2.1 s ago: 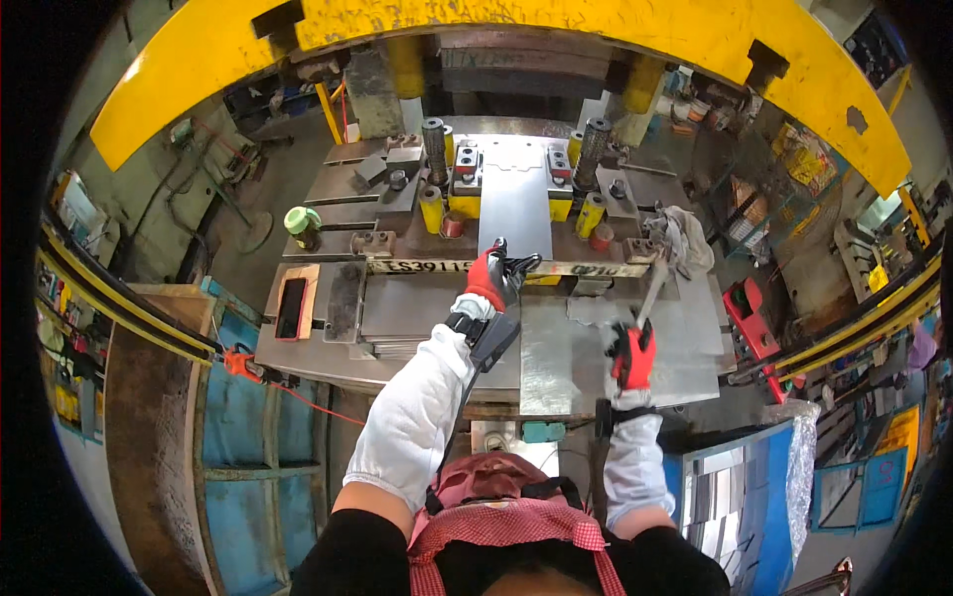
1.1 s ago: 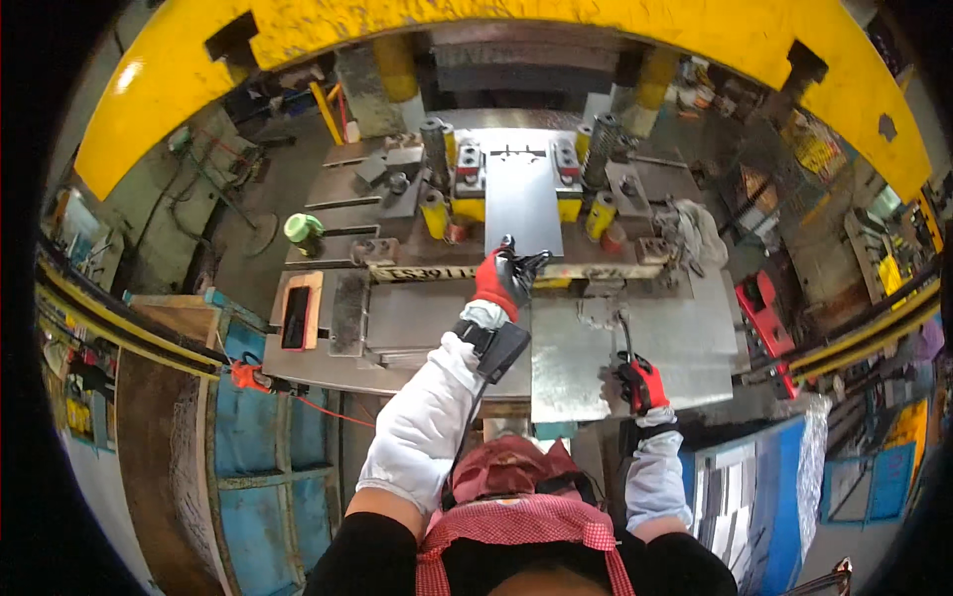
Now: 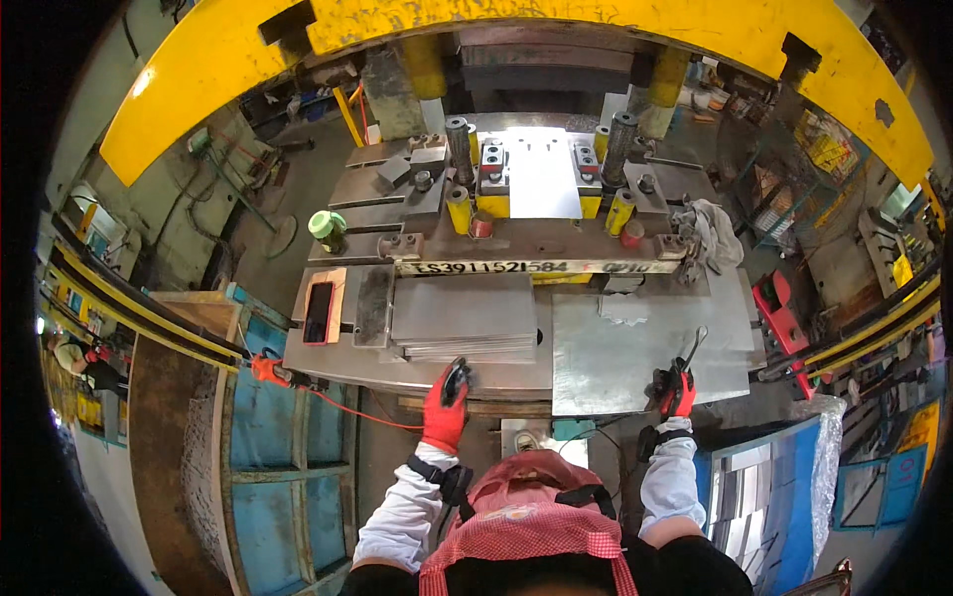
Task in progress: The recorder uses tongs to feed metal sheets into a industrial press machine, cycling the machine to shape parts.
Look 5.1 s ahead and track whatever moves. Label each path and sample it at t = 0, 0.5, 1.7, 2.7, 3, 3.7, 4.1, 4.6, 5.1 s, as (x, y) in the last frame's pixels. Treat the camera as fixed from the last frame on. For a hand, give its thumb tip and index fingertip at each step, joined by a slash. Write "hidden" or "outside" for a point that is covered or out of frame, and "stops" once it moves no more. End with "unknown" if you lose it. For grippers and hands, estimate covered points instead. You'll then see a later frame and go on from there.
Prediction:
metal pickup tongs: (691, 355) (693, 356) (694, 357) (692, 356) (624, 235) (666, 322) (671, 311) (572, 333) (592, 198)
rectangular metal sheet: (542, 177) (542, 177) (542, 177) (542, 177) (542, 177) (545, 181) (487, 214) (513, 314) (556, 206)
small stamped metal part: hidden hidden hidden hidden hidden (639, 285) (626, 309) stops
left hand: (461, 382)/(453, 362) (453, 391)/(448, 363) (455, 393)/(446, 363) (456, 394)/(447, 365) (490, 370)/(487, 362) (533, 203)/(548, 203) (445, 226)/(436, 213) (491, 272)/(498, 257) (510, 252)/(543, 254)
right hand: (678, 368)/(676, 363) (680, 366)/(678, 364) (681, 367)/(680, 367) (670, 375)/(675, 374) (620, 279)/(620, 257) (664, 358)/(661, 339) (662, 357)/(670, 329) (589, 387)/(590, 339) (599, 223)/(596, 225)

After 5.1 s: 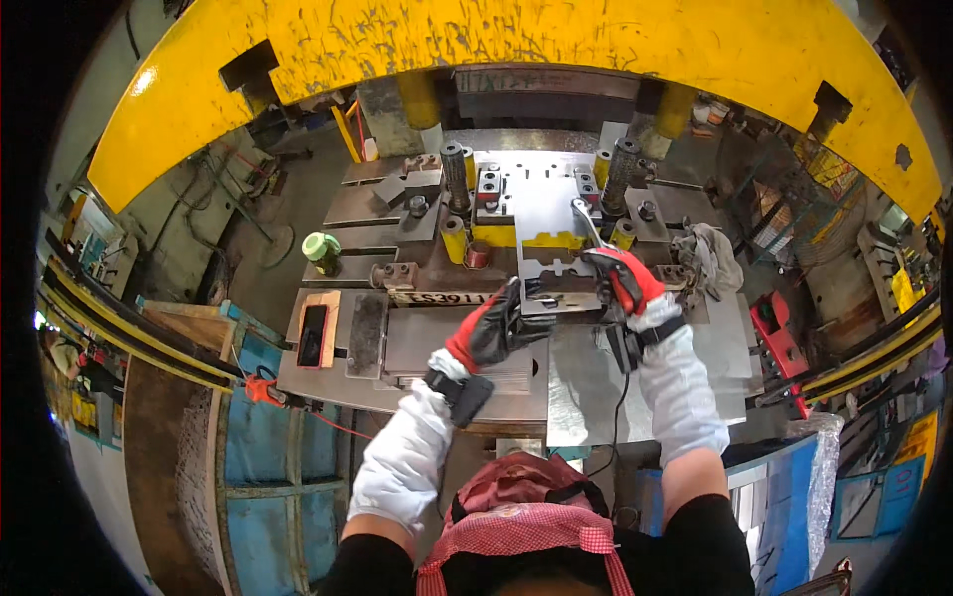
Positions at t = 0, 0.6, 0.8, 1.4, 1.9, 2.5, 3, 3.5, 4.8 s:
metal pickup tongs: (591, 231) (624, 248) (679, 332) (693, 374) (691, 373) (692, 373) (690, 371) (692, 372) (651, 370)
rectangular metal sheet: (552, 246) (537, 231) (545, 229) (547, 229) (546, 231) (547, 229) (547, 227) (543, 233) (346, 481)
left hand: (505, 287)/(539, 288) (523, 278)/(543, 270) (534, 274)/(552, 269) (530, 266)/(549, 265) (531, 264)/(547, 264) (531, 269)/(548, 264) (528, 266)/(540, 265) (529, 267)/(545, 266) (300, 523)/(299, 514)
right hand: (598, 258)/(595, 259) (608, 252)/(613, 245) (657, 361)/(669, 342) (679, 383)/(677, 384) (673, 384)/(678, 377) (671, 384)/(675, 380) (672, 384)/(678, 375) (675, 385)/(678, 381) (654, 399)/(651, 383)

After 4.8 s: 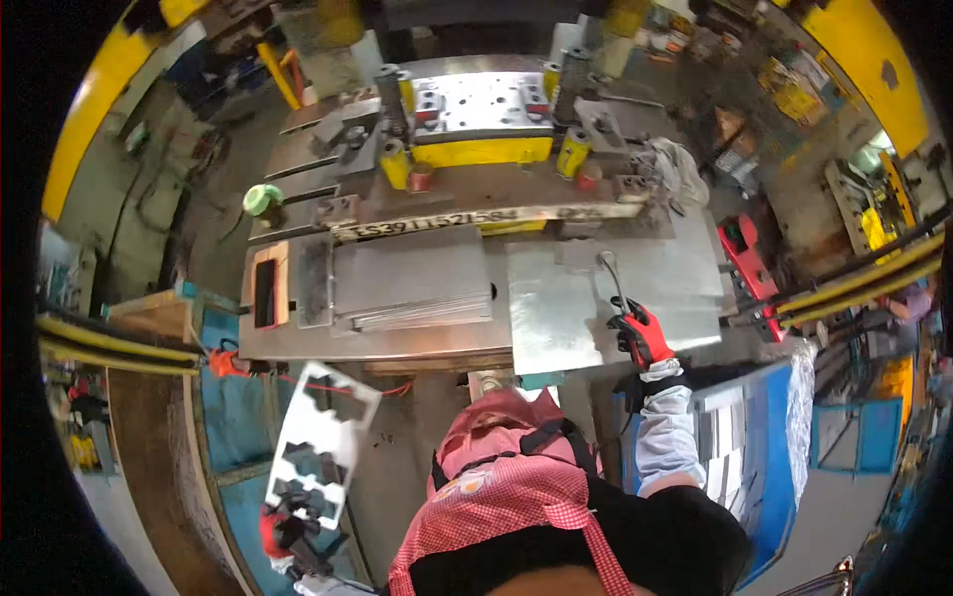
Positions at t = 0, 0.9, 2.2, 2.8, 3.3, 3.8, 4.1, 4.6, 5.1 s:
metal pickup tongs: (616, 286) (505, 234) (583, 288) (554, 230) (533, 223) (585, 223) (655, 281) stops
rectangular metal sheet: (411, 271) (411, 271) (468, 196) (505, 135) (475, 142) (482, 137) stops
left hand: (286, 499)/(284, 490) (415, 356)/(435, 343) (461, 223)/(469, 211) (472, 179)/(491, 175) (463, 187)/(490, 190) (472, 181)/(492, 180) stops
right hand: (622, 317)/(618, 300) (531, 258)/(533, 252) (599, 346)/(584, 312) (574, 272)/(561, 251) (567, 262)/(551, 240) (598, 275)/(590, 243) (638, 300)/(647, 284) stops

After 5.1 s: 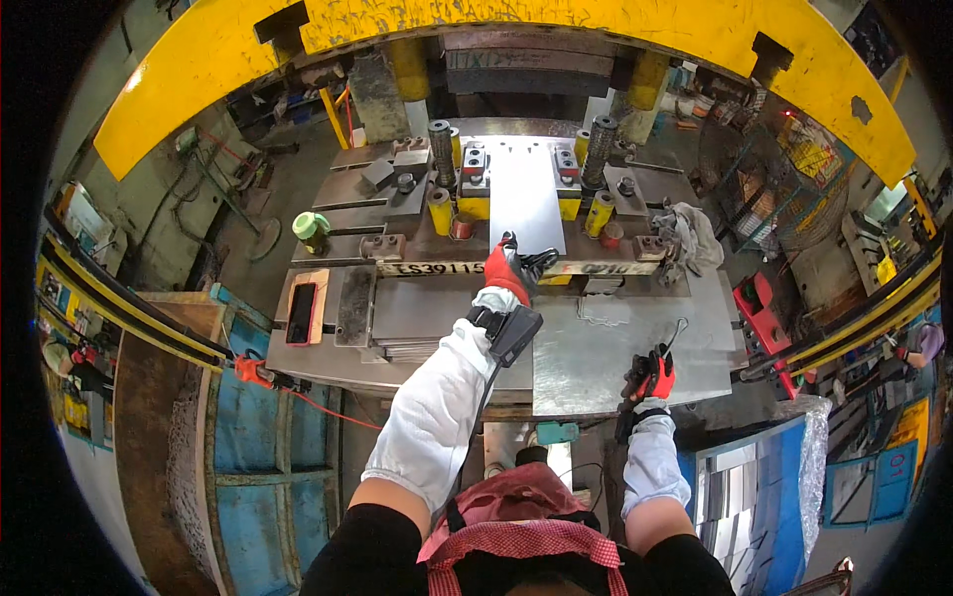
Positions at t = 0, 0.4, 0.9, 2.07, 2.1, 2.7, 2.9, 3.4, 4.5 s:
metal pickup tongs: (673, 340) (673, 339) (671, 339) (675, 341) (674, 341) (544, 170) (616, 204) (632, 333) (668, 341)
rectangular metal sheet: (526, 197) (525, 194) (523, 220) (532, 198) (532, 197) (518, 221) (523, 213) (525, 204) (521, 180)
small stamped metal part: hidden hidden hidden hidden hidden (514, 157) (573, 158) (604, 310) (604, 310)
left hand: (505, 230)/(523, 233) (505, 228)/(523, 231) (503, 232)/(519, 233) (511, 229)/(532, 229) (516, 229)/(537, 228) (506, 244)/(522, 246) (509, 239)/(525, 238) (510, 231)/(528, 230) (430, 395)/(424, 373)
right hand: (656, 356)/(661, 345) (658, 352)/(658, 348) (655, 353)/(657, 348) (655, 356)/(661, 348) (655, 358)/(664, 348) (548, 191)/(547, 196) (613, 254)/(609, 239) (628, 362)/(624, 350) (654, 353)/(652, 345)

